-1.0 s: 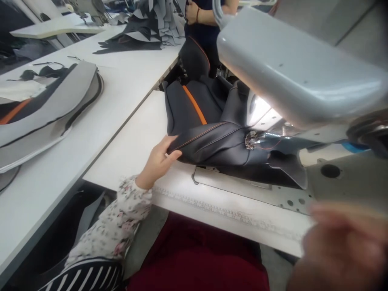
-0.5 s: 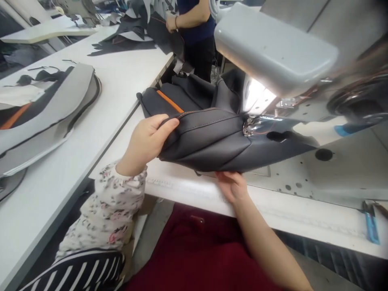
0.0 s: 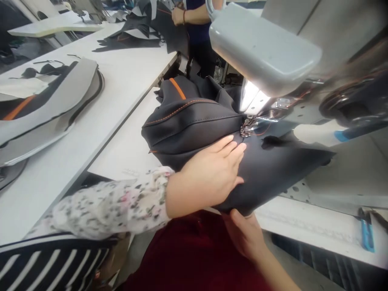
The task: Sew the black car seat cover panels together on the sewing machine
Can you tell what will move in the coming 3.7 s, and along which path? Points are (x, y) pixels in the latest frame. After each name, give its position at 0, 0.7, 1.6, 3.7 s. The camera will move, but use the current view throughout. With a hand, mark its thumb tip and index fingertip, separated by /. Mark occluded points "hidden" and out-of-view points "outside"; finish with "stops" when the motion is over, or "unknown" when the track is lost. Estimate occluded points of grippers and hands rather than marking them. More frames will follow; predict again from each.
black seat cover with orange stripe: (218, 137) (219, 134) (218, 127) (210, 131)
left hand: (249, 181)/(250, 157) (245, 189)/(227, 162) (232, 167)/(227, 166) (257, 237)/(237, 186)
right hand: (231, 209)/(228, 185) (245, 202)/(243, 177) (271, 166)/(268, 153) (256, 205)/(273, 205)

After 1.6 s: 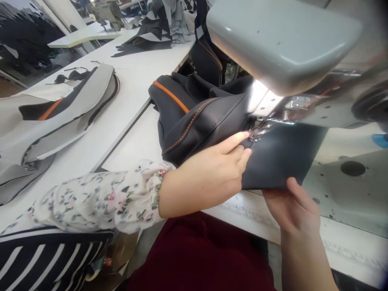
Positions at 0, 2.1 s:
black seat cover with orange stripe: (224, 129) (216, 134)
left hand: (237, 173)/(232, 171) (262, 258)/(243, 195)
right hand: (285, 174)/(282, 160) (265, 218)/(286, 220)

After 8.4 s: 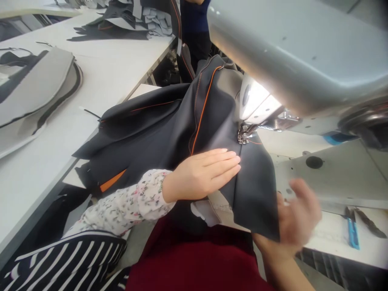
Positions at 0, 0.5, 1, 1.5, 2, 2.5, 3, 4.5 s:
black seat cover with orange stripe: (182, 137) (180, 129) (177, 122) (170, 125) (167, 121) (149, 124) (167, 107) hidden
left hand: (227, 175)/(240, 168) (221, 158)/(239, 159) (216, 146)/(235, 146) (214, 137)/(233, 130) (210, 157)/(216, 136) (36, 136)/(38, 122) outside unknown
right hand: (250, 209)/(249, 193) (253, 200)/(243, 190) (257, 179)/(246, 173) (262, 161)/(249, 154) (245, 161)/(252, 140) (144, 185)/(133, 166) (148, 180)/(150, 160) (230, 253)/(232, 186)

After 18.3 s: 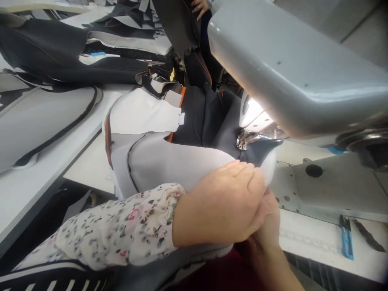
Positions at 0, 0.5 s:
left hand: (271, 205)/(261, 186) (268, 191)/(258, 174)
right hand: (246, 181)/(249, 184) (253, 178)/(249, 171)

